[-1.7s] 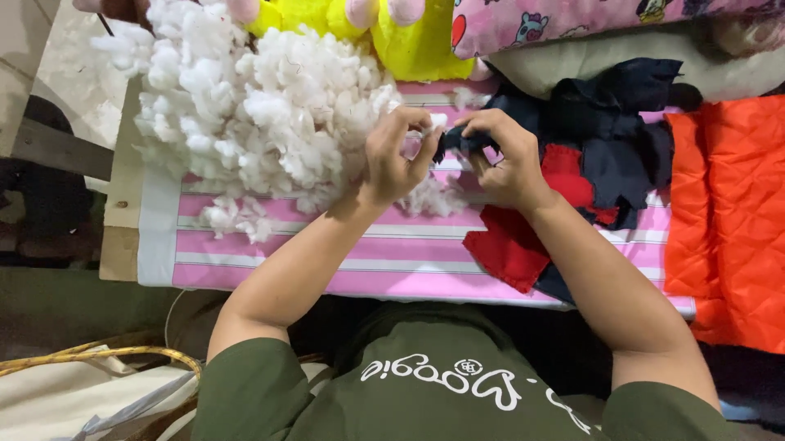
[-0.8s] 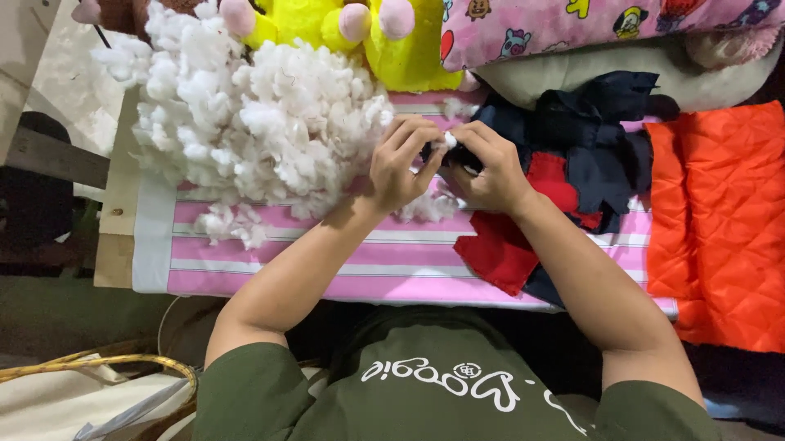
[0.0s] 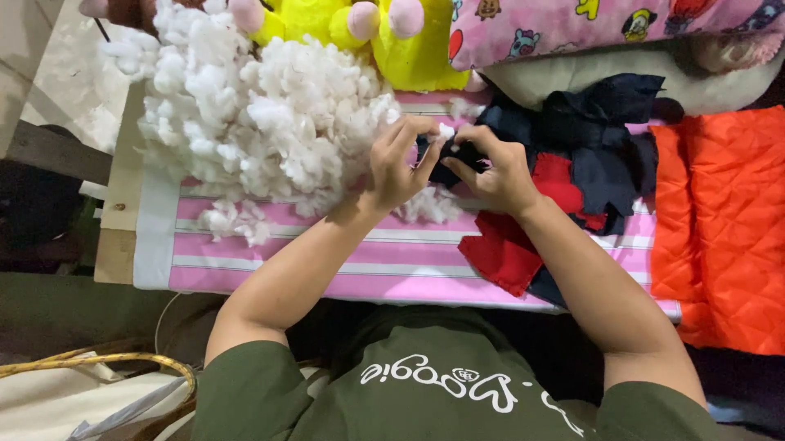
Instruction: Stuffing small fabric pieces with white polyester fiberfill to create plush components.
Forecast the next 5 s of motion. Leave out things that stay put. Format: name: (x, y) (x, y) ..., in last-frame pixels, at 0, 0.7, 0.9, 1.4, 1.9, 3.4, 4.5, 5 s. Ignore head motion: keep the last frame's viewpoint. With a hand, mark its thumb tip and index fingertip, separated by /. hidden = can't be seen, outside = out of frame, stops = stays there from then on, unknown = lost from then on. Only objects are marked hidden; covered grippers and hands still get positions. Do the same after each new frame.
small frayed navy fabric piece: (451, 157) (449, 154) (442, 162) (447, 139) (443, 136) (448, 132) (444, 139) (447, 133)
white fiberfill tuft: (444, 131) (445, 134) (454, 146) (480, 136) (499, 125) hidden hidden (474, 150)
left hand: (441, 135)/(439, 138) (445, 136)/(442, 138) (451, 147)/(455, 146) (457, 152)/(447, 129) (439, 130)/(439, 101) (442, 136)/(441, 131) (446, 139)/(441, 143) (434, 133)/(431, 133)
right hand: (445, 157)/(453, 147) (456, 150)/(457, 149) (452, 161)/(460, 116) (478, 134)/(477, 135) (496, 128)/(491, 111) (448, 161)/(451, 162) (452, 149)/(451, 139) (459, 149)/(457, 134)

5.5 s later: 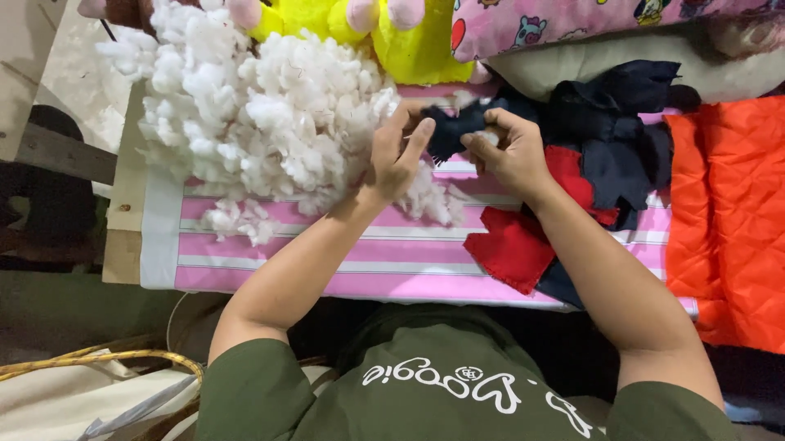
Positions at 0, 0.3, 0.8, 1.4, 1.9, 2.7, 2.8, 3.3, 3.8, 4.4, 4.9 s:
small frayed navy fabric piece: (451, 129) (453, 120) (454, 136) (447, 140) (447, 152) (447, 153) (447, 153) (449, 149) (492, 124) (488, 130) (462, 131)
white fiberfill tuft: (487, 138) (486, 139) (484, 143) (488, 134) (478, 138) (461, 136) (461, 137) hidden hidden hidden hidden
left hand: (423, 120)/(432, 118) (437, 123)/(432, 111) (444, 122)/(436, 98) (443, 127)/(449, 128) (451, 136)/(452, 138) (452, 133)/(455, 135) (453, 133)/(455, 137) (457, 136)/(461, 133) (453, 157)/(480, 110) (467, 127)/(495, 101) (450, 136)/(471, 113)
right hand: (466, 138)/(471, 131) (461, 139)/(476, 93) (464, 136)/(468, 148) (469, 130)/(481, 118) (463, 140)/(463, 132) (460, 138)/(462, 131) (462, 141)/(463, 135) (465, 145)/(459, 138) (470, 118)/(486, 113) (488, 110)/(502, 116) (470, 127)/(464, 114)

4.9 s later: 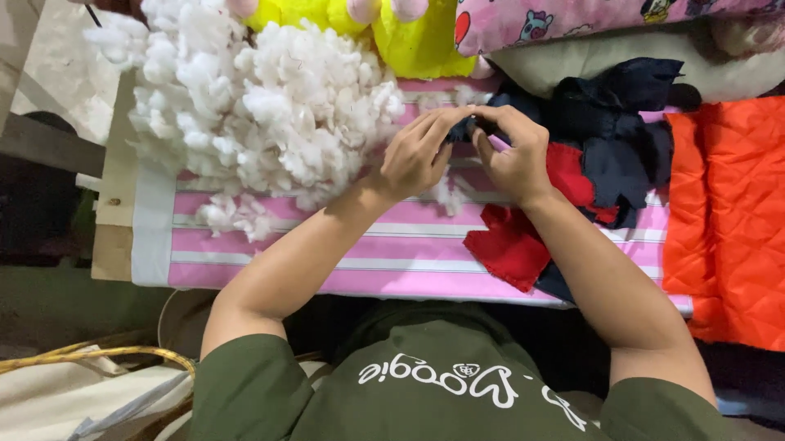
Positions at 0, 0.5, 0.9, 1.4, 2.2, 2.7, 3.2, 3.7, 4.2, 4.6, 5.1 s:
small frayed navy fabric piece: (466, 129) (458, 106) (472, 111) (466, 110) (466, 114) (458, 136) (458, 138) (460, 141) (460, 141) (454, 141) (458, 136)
left hand: (454, 134)/(477, 111) (461, 132)/(459, 122) (463, 127)/(462, 122) (466, 131)/(462, 132) (466, 135)/(465, 137) (460, 129)/(452, 106) (461, 133)/(454, 112) (465, 138)/(456, 118) stops
right hand: (474, 125)/(468, 112) (475, 125)/(477, 119) (465, 136)/(471, 134) (471, 134)/(479, 130) (474, 133)/(475, 127) (470, 144)/(470, 141) (467, 149)/(469, 143) (465, 143)/(471, 137) (476, 146)/(471, 135) (475, 141)/(469, 131) (486, 135)/(476, 128)

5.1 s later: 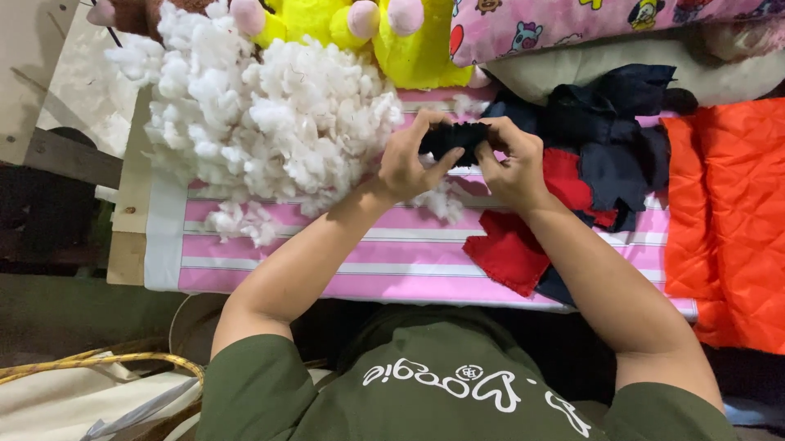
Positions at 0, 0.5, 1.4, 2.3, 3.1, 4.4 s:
small frayed navy fabric piece: (455, 141) (449, 132) (547, 77) outside (358, 207) (300, 225)
left hand: (463, 148)/(451, 127) (450, 133)/(447, 123) (458, 148)/(462, 141) (594, 314)/(620, 295) outside (553, 265)/(550, 267)
right hand: (483, 141)/(473, 134) (454, 149)/(465, 141) (536, 97)/(543, 82) outside (383, 230)/(378, 228) (317, 231)/(281, 224)

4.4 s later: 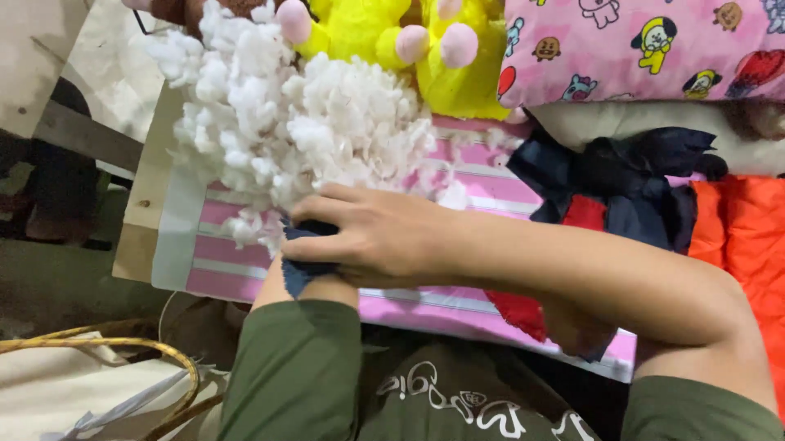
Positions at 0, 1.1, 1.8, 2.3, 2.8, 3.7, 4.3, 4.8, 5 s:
small frayed navy fabric piece: (307, 255) (489, 186) (469, 203) (600, 183) (643, 181) hidden hidden hidden hidden
small red fabric piece: (520, 311) (520, 311) (520, 311) (520, 311) (520, 311) (520, 311) (520, 311) (535, 294) (542, 287)
navy fabric cutout: (540, 163) (540, 163) (540, 163) (540, 163) (540, 163) (508, 146) (525, 153) stops
left hand: (551, 307)/(547, 308) (478, 188)/(501, 169) (451, 190)/(463, 167) (460, 245)/(479, 205) (494, 203)/(512, 161) (467, 194)/(469, 178) (473, 191)/(469, 187) (480, 207)/(489, 183) (477, 203)/(488, 183)
right hand: (323, 262)/(287, 252) (491, 197)/(493, 193) (492, 209)/(479, 207) (589, 192)/(605, 187) (630, 193)/(650, 185) (505, 161)/(508, 157) (537, 184)/(540, 168) (553, 299)/(562, 282) (562, 292)/(567, 286)

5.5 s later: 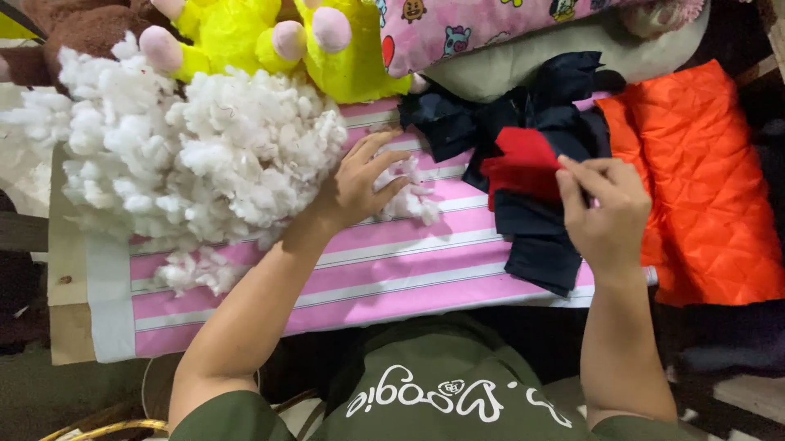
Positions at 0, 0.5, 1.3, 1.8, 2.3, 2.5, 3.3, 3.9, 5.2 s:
small red fabric piece: (525, 163) (398, 166) (421, 122) (362, 137) (383, 138) (385, 137) (381, 143) (379, 149) (368, 144)
white fiberfill tuft: hidden (359, 179) (362, 141) hidden hidden hidden hidden hidden (394, 151)
left hand: (406, 178)/(411, 157) (354, 186)/(382, 156) (371, 148)/(365, 131) (373, 148)/(372, 145) (379, 153)/(381, 149) (381, 154)/(383, 153) (387, 157)/(379, 159) (392, 160)/(387, 150) (367, 143)/(369, 140)
right hand: (562, 169)/(561, 159) (429, 158)/(425, 127) (435, 108)/(444, 96) (388, 161)/(379, 150) (387, 171)/(389, 161) (386, 161)/(390, 164) (391, 159)/(391, 154) (396, 158)/(387, 145) (404, 150)/(393, 142)

